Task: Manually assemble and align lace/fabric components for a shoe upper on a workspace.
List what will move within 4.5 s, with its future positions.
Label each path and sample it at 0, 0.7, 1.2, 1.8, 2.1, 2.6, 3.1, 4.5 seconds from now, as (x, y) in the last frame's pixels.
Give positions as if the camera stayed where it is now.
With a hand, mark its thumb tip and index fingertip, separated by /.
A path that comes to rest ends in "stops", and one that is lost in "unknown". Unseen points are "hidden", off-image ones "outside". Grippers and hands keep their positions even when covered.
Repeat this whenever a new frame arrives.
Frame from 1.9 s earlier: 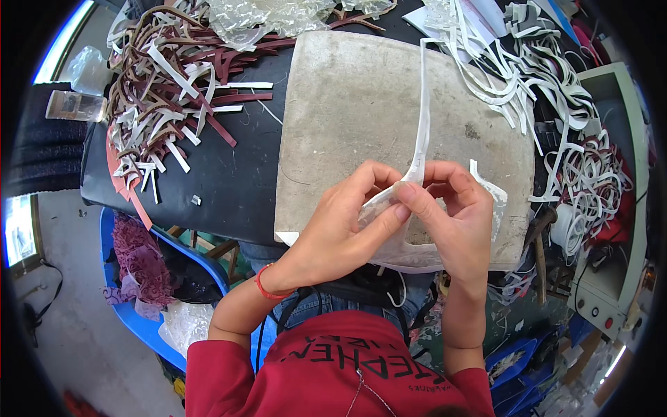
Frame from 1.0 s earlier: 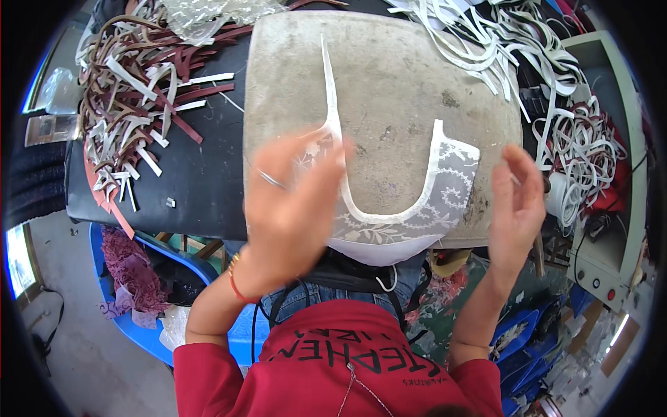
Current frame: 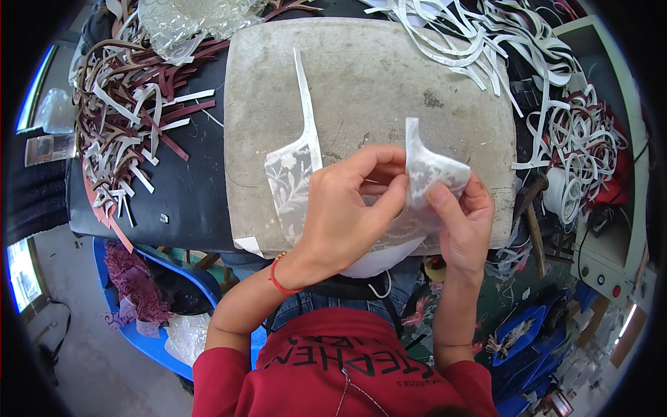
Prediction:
white lace shoe upper: (391, 238) (382, 235) (377, 234) (375, 233) (376, 233) (368, 234) (363, 239) (366, 224)
left hand: (405, 178)/(406, 154) (408, 172)/(406, 155) (402, 158)/(396, 157) (401, 164)/(399, 165) (404, 166)/(393, 174) (388, 159)/(386, 152) (377, 150)/(378, 147) (381, 165)/(422, 206)
right hand: (434, 188)/(436, 167) (426, 181)/(435, 158) (408, 198)/(412, 179) (404, 201)/(403, 185) (404, 193)/(404, 175) (397, 193)/(397, 175) (390, 200)/(390, 190) (447, 178)/(456, 159)

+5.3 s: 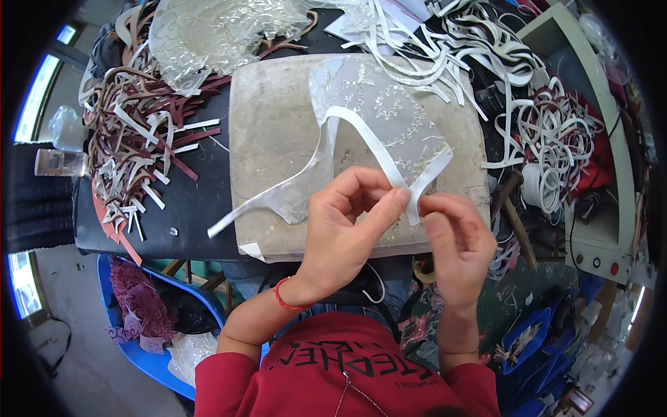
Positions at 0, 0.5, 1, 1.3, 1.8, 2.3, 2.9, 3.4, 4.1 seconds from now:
white lace shoe upper: (360, 109) (366, 113) (372, 117) (398, 163) (406, 191) (435, 106) (344, 187) (349, 188) (338, 211)
left hand: (400, 195)/(397, 190) (404, 188)/(398, 180) (411, 201)/(407, 194) (416, 262)/(412, 254) (362, 252)/(323, 89) (395, 141)/(399, 135) (316, 230)/(342, 195) (343, 248)/(355, 205) (308, 167)/(318, 141)
right hand: (423, 216)/(427, 203) (420, 212)/(414, 213) (436, 204)/(430, 206) (447, 196)/(440, 179) (443, 217)/(440, 196) (468, 156)/(470, 130) (383, 215)/(373, 186) (369, 230)/(364, 189) (370, 199)/(371, 174)

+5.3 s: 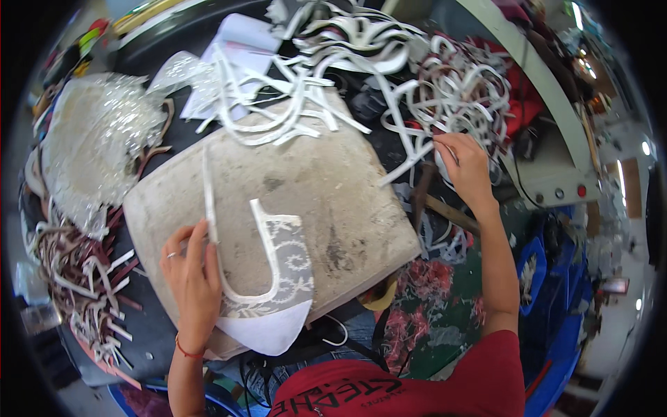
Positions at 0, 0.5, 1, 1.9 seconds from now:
white lace shoe upper: (261, 302) (261, 302) (261, 306) (284, 293)
left hand: (208, 248)/(202, 225) (231, 242)/(221, 215) (232, 246)/(223, 221) (268, 271)/(265, 244)
right hand: (448, 146)/(445, 137) (428, 127)/(426, 122) (262, 207)/(239, 202) (295, 240)/(302, 206)

